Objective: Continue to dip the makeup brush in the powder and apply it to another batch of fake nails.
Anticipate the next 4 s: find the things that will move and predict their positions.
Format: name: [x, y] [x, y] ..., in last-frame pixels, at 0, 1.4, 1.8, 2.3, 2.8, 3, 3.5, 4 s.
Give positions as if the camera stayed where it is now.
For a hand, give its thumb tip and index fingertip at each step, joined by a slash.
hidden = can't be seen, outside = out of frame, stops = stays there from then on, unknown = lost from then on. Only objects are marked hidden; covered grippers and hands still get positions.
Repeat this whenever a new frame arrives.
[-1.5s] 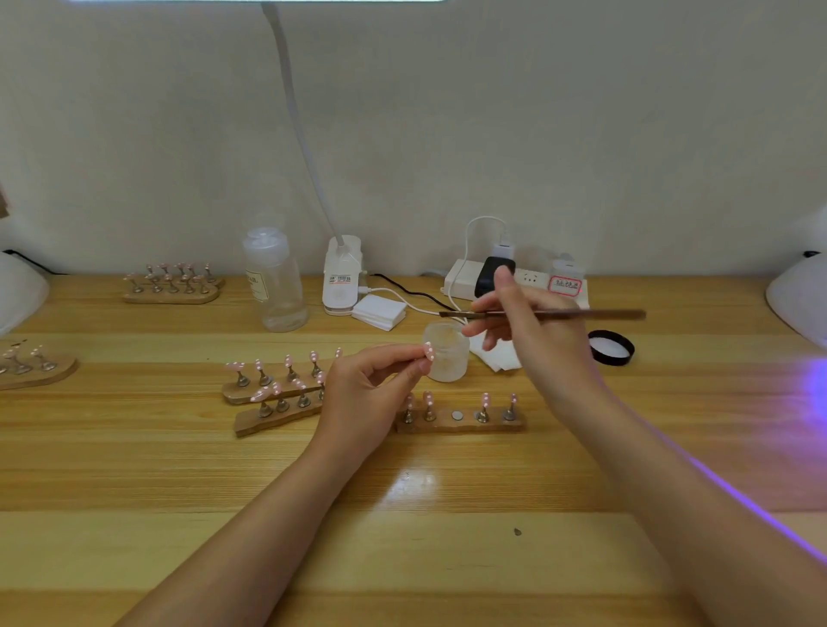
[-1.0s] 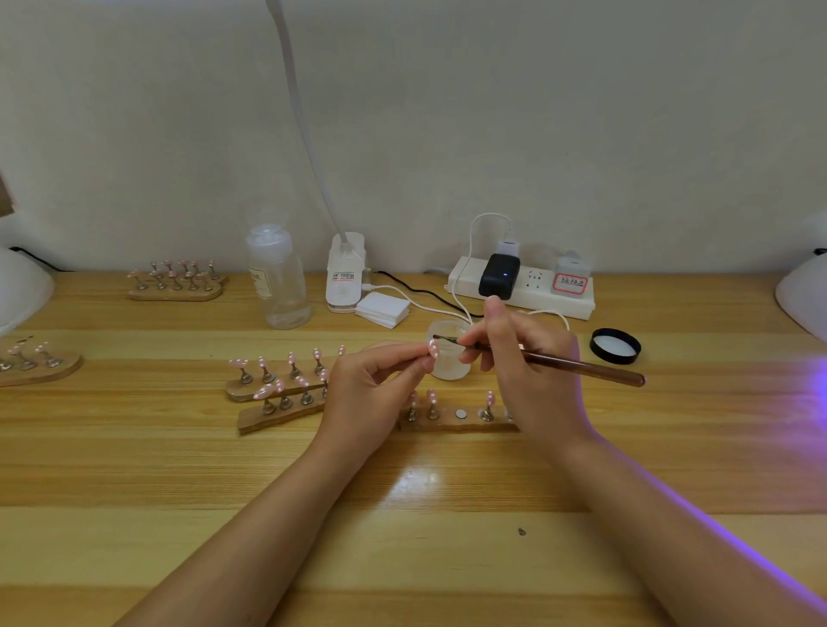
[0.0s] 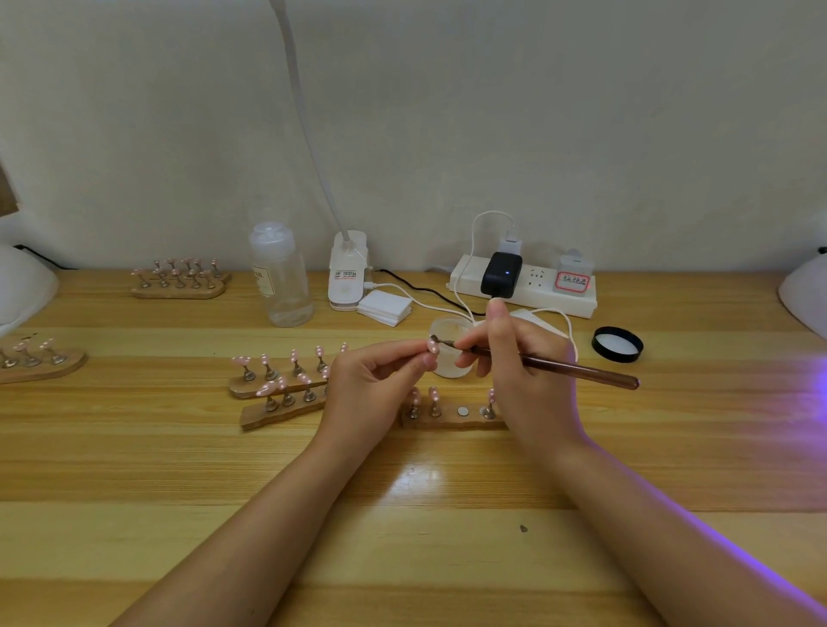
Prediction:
right hand: [490, 301]/[454, 341] [482, 312]/[453, 356] [479, 308]/[447, 340] [491, 300]/[459, 339] [493, 305]/[462, 357] [492, 302]/[457, 341] [487, 307]/[455, 351] [483, 304]/[450, 341]

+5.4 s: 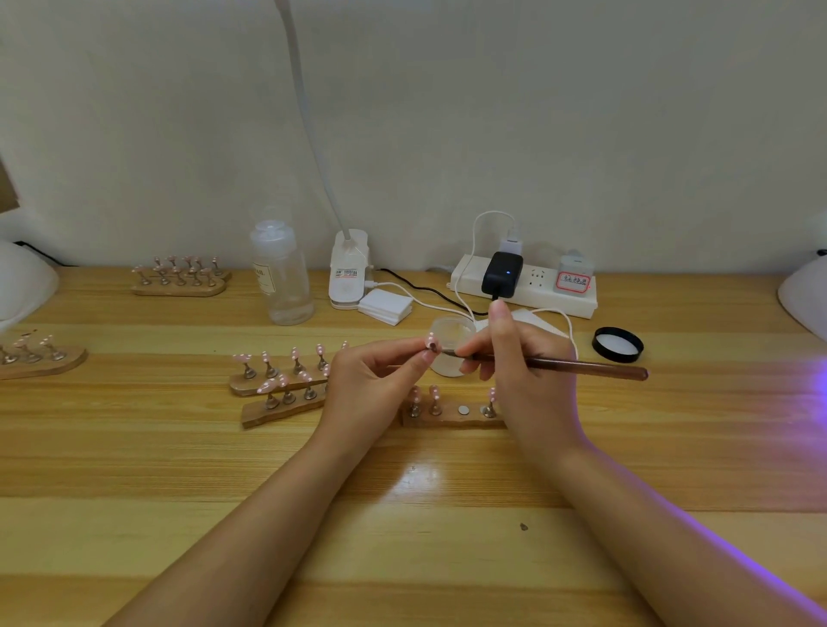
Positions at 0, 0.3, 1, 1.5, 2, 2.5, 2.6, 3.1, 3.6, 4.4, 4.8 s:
brown-handled makeup brush: [543, 362] [561, 356] [546, 372] [534, 368] [536, 357] [551, 364] [540, 371] [539, 372] [539, 368] [501, 367] [515, 360]
pink fake nail on metal stand: [430, 343] [431, 347] [432, 345] [433, 348] [430, 346] [428, 341] [427, 339] [427, 341] [429, 342] [440, 348] [458, 336]
left hand: [435, 352]/[443, 337] [436, 352]/[441, 340] [437, 352]/[439, 339] [437, 354]/[439, 342] [435, 352]/[436, 343] [432, 349]/[441, 338] [431, 350]/[442, 337] [429, 352]/[440, 340] [431, 351]/[441, 337] [444, 364]/[451, 339] [461, 373]/[462, 339]
right hand: [496, 309]/[453, 349] [524, 299]/[475, 343] [503, 312]/[458, 356] [492, 313]/[453, 345] [499, 302]/[461, 340] [501, 302]/[465, 341] [495, 310]/[456, 340] [490, 314]/[460, 360] [494, 311]/[455, 356] [427, 365]/[441, 326] [446, 341]/[463, 326]

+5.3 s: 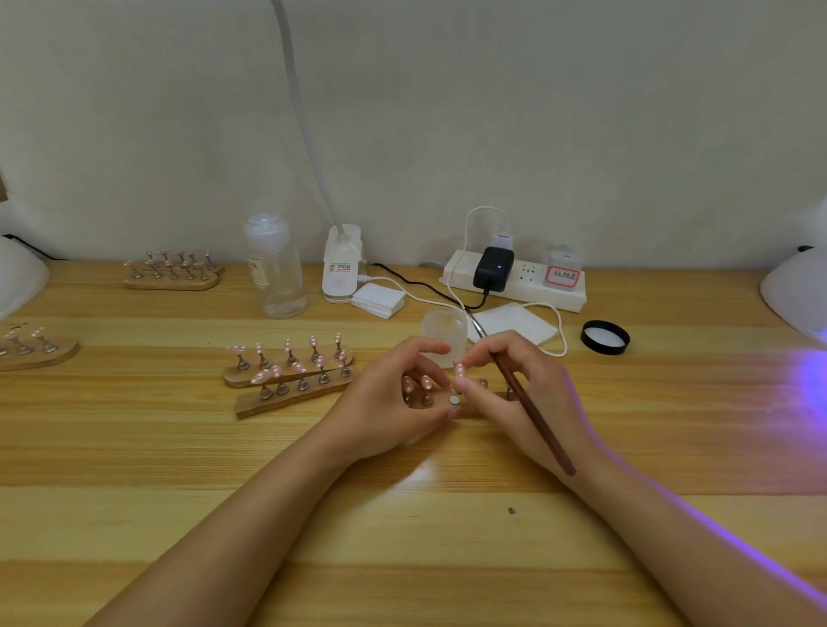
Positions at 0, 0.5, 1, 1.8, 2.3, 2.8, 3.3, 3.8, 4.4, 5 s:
brown-handled makeup brush: [519, 392] [510, 400] [530, 394] [530, 388] [506, 405] [554, 379] [514, 272] [483, 271] [535, 275] [539, 329]
pink fake nail on metal stand: [483, 385] [483, 385] [485, 385] [485, 363] [462, 375] [437, 346] [428, 341] stops
left hand: [459, 411]/[458, 348] [459, 406]/[454, 349] [456, 411]/[453, 354] [469, 404]/[461, 350] [457, 388]/[464, 360] [437, 357]/[447, 338] [430, 351]/[441, 328] [431, 351]/[440, 333] [429, 353]/[438, 336] [429, 352]/[439, 326]
right hand: [450, 381]/[463, 361] [443, 393]/[454, 374] [462, 396]/[479, 370] [469, 371]/[482, 353] [451, 378]/[455, 358] [502, 326]/[488, 315] [458, 257]/[485, 284] [441, 256]/[463, 287] [501, 251]/[512, 279] [490, 279]/[462, 308]

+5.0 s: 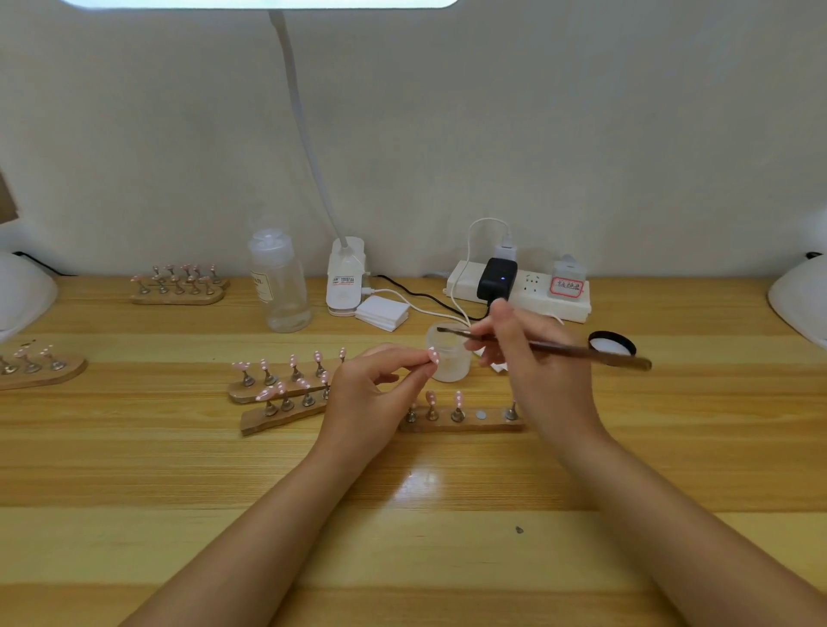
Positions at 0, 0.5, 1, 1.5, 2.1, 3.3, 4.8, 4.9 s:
brown-handled makeup brush: [544, 346] [535, 378] [540, 387] [532, 383] [525, 381] [550, 379] [529, 394] [535, 395]
right hand: [494, 297]/[465, 325] [484, 320]/[454, 349] [487, 331]/[456, 361] [484, 327]/[454, 359] [472, 330]/[446, 354] [507, 327]/[467, 357] [482, 338]/[452, 375] [485, 339]/[454, 378]

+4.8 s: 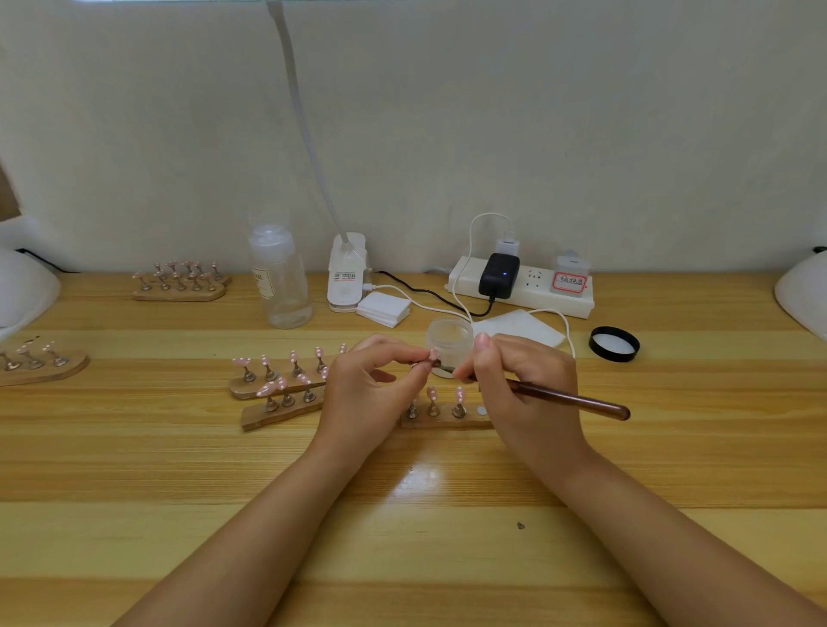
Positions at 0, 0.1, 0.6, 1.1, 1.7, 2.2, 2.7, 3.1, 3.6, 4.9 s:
brown-handled makeup brush: [531, 389] [537, 390] [532, 384] [533, 375] [540, 373] [550, 377] [541, 375] [548, 379] [528, 384] [536, 371]
right hand: [484, 332]/[453, 370] [487, 333]/[455, 373] [486, 328]/[453, 360] [496, 320]/[455, 347] [498, 317]/[461, 344] [502, 321]/[463, 357] [490, 323]/[457, 361] [501, 316]/[466, 351] [487, 329]/[452, 355] [489, 316]/[458, 350]

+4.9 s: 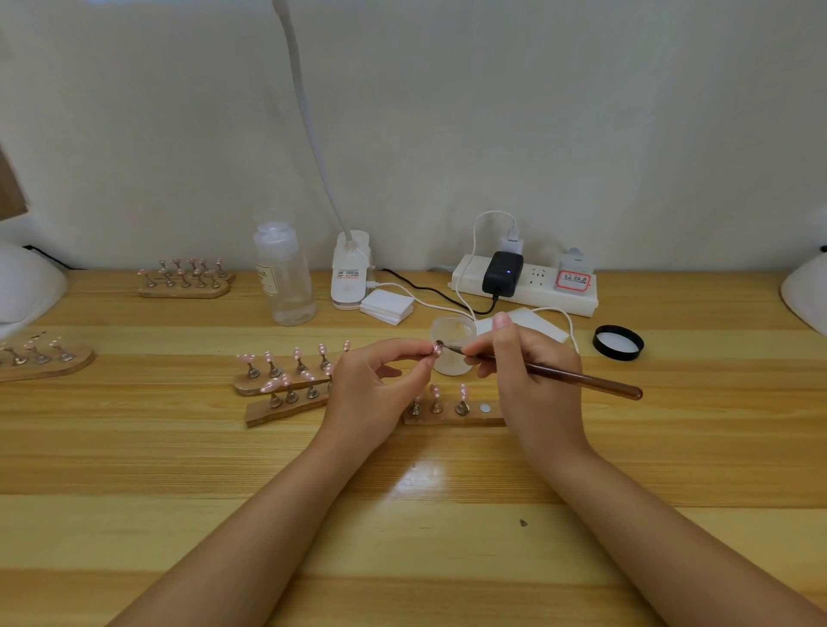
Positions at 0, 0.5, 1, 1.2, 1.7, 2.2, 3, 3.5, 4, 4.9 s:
brown-handled makeup brush: [540, 368] [553, 369] [542, 381] [548, 376] [541, 385] [538, 387] [539, 379] [546, 379] [544, 377] [530, 375]
right hand: [493, 313]/[462, 347] [510, 311]/[476, 350] [494, 328]/[458, 367] [507, 321]/[469, 356] [499, 328]/[457, 368] [493, 332]/[458, 374] [500, 322]/[464, 356] [506, 322]/[466, 355] [504, 321]/[463, 355] [491, 319]/[455, 352]

